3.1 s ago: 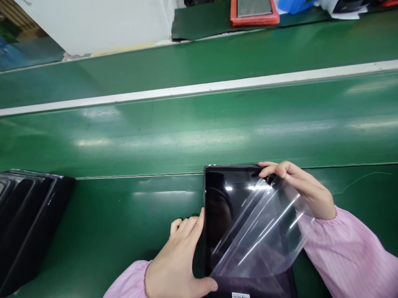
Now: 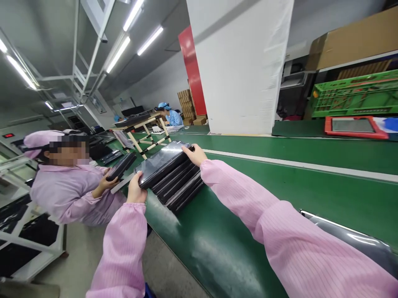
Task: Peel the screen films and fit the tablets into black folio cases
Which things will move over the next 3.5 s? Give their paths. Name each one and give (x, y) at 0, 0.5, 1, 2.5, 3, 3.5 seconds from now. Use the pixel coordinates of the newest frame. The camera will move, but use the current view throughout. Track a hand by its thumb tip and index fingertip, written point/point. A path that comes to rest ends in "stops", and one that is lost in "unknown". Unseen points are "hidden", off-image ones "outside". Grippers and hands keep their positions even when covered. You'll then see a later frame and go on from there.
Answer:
black tablet: (163, 161) (170, 170) (251, 233) (262, 241) stops
clear screen film: (163, 160) (169, 170) (250, 233) (260, 250) (296, 270) (303, 278)
left hand: (143, 172)/(142, 171) (156, 186)/(158, 183) (246, 258)/(240, 259) (233, 273)/(228, 247) (238, 278)/(228, 246) (239, 278)/(228, 246)
right hand: (181, 146)/(188, 146) (208, 159)/(216, 153) (277, 218)/(270, 207) (298, 247)/(298, 249) (311, 235)/(330, 249) (317, 241)/(339, 253)

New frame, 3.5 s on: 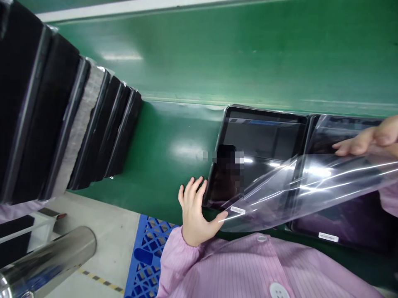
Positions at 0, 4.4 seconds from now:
clear screen film: (305, 190) (285, 192)
right hand: (373, 148)/(377, 147) (269, 167)/(242, 164)

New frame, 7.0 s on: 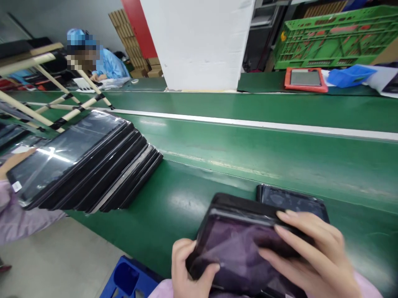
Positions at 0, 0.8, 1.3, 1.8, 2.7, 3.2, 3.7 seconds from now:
black tablet: (292, 205) (289, 248) (291, 245) (291, 245) (291, 245) (289, 250) (354, 280)
black tablet: (249, 252) (221, 224) (224, 220) (224, 220) (224, 220) (214, 223) (218, 230)
clear screen film: (292, 205) (292, 205) (312, 254) (315, 255) (268, 239) (287, 250) (358, 283)
clear screen film: (249, 252) (222, 225) (226, 220) (226, 220) (226, 220) (216, 223) (220, 231)
left hand: (213, 257)/(197, 244) (215, 220)/(191, 197) (260, 285)/(252, 242) (261, 286)/(250, 242) (260, 269)/(246, 235) (210, 228)/(191, 214) (212, 229)/(197, 214)
right hand: (266, 236)/(270, 226) (317, 207)/(310, 199) (327, 215)/(331, 218) (328, 207)/(333, 211) (330, 193)/(323, 186) (315, 256)/(323, 256) (377, 270)/(376, 261)

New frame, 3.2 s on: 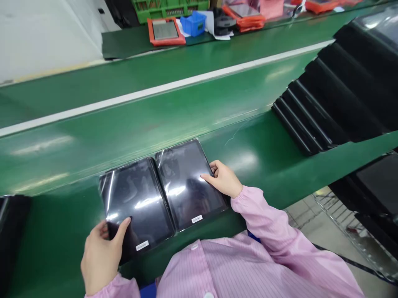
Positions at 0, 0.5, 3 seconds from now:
black tablet: (190, 184) (212, 176) (141, 173)
black tablet: (137, 207) (131, 213) (149, 168)
clear screen film: (190, 184) (212, 177) hidden
clear screen film: (137, 207) (130, 214) hidden
left hand: (127, 217)/(108, 219) (112, 222)/(105, 217) (128, 153)/(151, 153)
right hand: (202, 175)/(209, 171) (218, 162)/(221, 155) (113, 139)/(113, 121)

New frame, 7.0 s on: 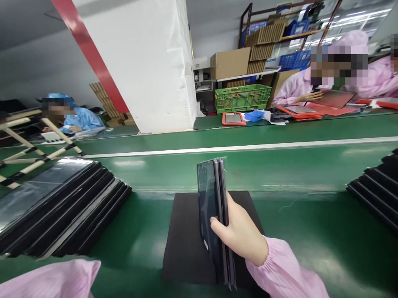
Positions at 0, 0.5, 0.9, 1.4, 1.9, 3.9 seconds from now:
black tablet: (225, 222) (228, 218) (216, 212) (197, 207) (202, 205) (206, 207)
black tablet: (210, 215) (210, 212) (204, 207) (192, 208) (195, 206) (198, 207)
right hand: (217, 217)/(209, 189) (216, 213)/(212, 187) (207, 205)/(207, 176) (197, 178)/(199, 158) (193, 162)/(193, 148) (205, 188)/(201, 163)

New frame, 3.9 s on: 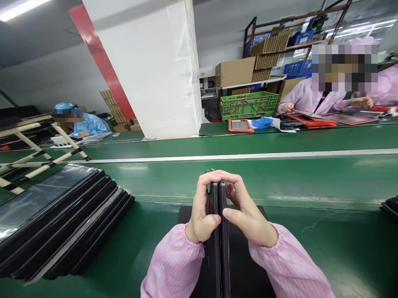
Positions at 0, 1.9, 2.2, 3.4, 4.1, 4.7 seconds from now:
black tablet: (225, 236) (226, 241) (228, 226) (239, 226) (237, 223) (242, 236)
black tablet: (214, 236) (214, 241) (218, 226) (228, 226) (227, 224) (231, 238)
right hand: (221, 210)/(216, 179) (216, 291)/(246, 214) (233, 271)/(231, 187) (246, 268)/(231, 193) (246, 251)/(230, 193) (243, 225)/(225, 198)

